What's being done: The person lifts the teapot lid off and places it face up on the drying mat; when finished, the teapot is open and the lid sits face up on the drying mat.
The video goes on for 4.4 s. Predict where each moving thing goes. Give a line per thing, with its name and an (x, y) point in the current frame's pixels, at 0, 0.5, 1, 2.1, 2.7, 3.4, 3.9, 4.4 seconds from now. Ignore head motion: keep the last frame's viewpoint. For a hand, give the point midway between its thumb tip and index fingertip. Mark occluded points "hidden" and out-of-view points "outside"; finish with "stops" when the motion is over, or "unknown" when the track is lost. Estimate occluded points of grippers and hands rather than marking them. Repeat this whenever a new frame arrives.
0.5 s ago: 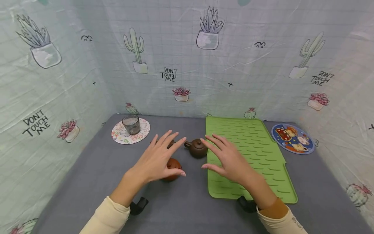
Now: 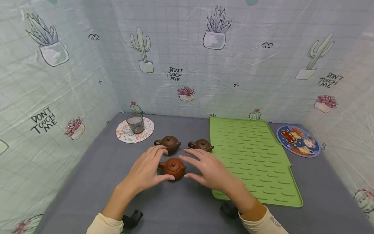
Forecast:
red-orange clay teapot lid: (174, 166) (172, 166) (172, 165) (172, 163) (187, 155) (212, 152) (223, 153) (225, 164)
right hand: (181, 168) (171, 177) (171, 174) (173, 170) (188, 159) (212, 154) (222, 155) (226, 165)

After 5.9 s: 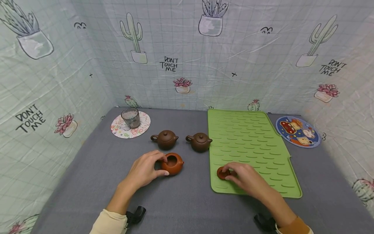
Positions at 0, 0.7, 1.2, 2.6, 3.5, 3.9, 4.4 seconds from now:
left hand: (167, 170) (167, 170) (167, 169) (167, 169) (191, 149) (196, 142) (198, 143)
right hand: (223, 176) (221, 173) (222, 174) (223, 172) (213, 148) (204, 145) (202, 144)

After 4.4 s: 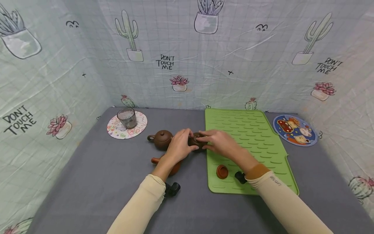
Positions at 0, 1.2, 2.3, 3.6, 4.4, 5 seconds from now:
small dark brown teapot lid: (198, 136) (198, 137) (200, 134) (213, 130) (219, 132) (223, 133)
right hand: (199, 144) (198, 144) (201, 137) (214, 131) (222, 135) (225, 137)

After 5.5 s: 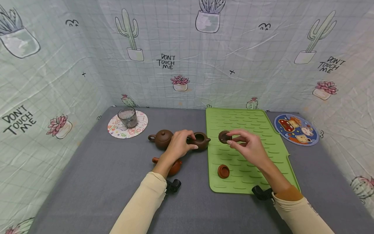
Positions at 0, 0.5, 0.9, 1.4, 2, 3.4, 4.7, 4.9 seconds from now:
small dark brown teapot lid: (225, 136) (223, 139) (222, 143) (220, 150) (219, 152) stops
right hand: (227, 139) (225, 141) (223, 145) (220, 152) (219, 154) stops

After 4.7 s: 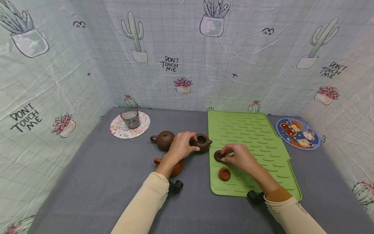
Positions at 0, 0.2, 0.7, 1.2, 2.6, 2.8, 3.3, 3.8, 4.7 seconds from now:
left hand: (198, 147) (198, 147) (197, 146) (198, 144) (157, 136) (154, 138) (156, 141) stops
right hand: (220, 159) (221, 158) (222, 155) (222, 147) (168, 133) (164, 136) (163, 141) stops

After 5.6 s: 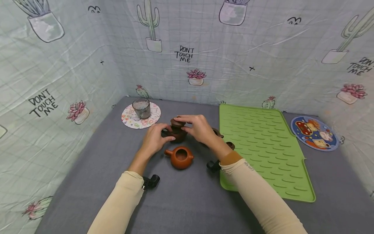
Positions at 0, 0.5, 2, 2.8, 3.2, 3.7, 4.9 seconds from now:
wide dark brown teapot lid: (178, 122) (184, 118) (204, 111) (220, 109) (225, 109) (230, 111) (236, 123)
right hand: (177, 124) (183, 119) (204, 113) (220, 111) (225, 112) (231, 113) (237, 124)

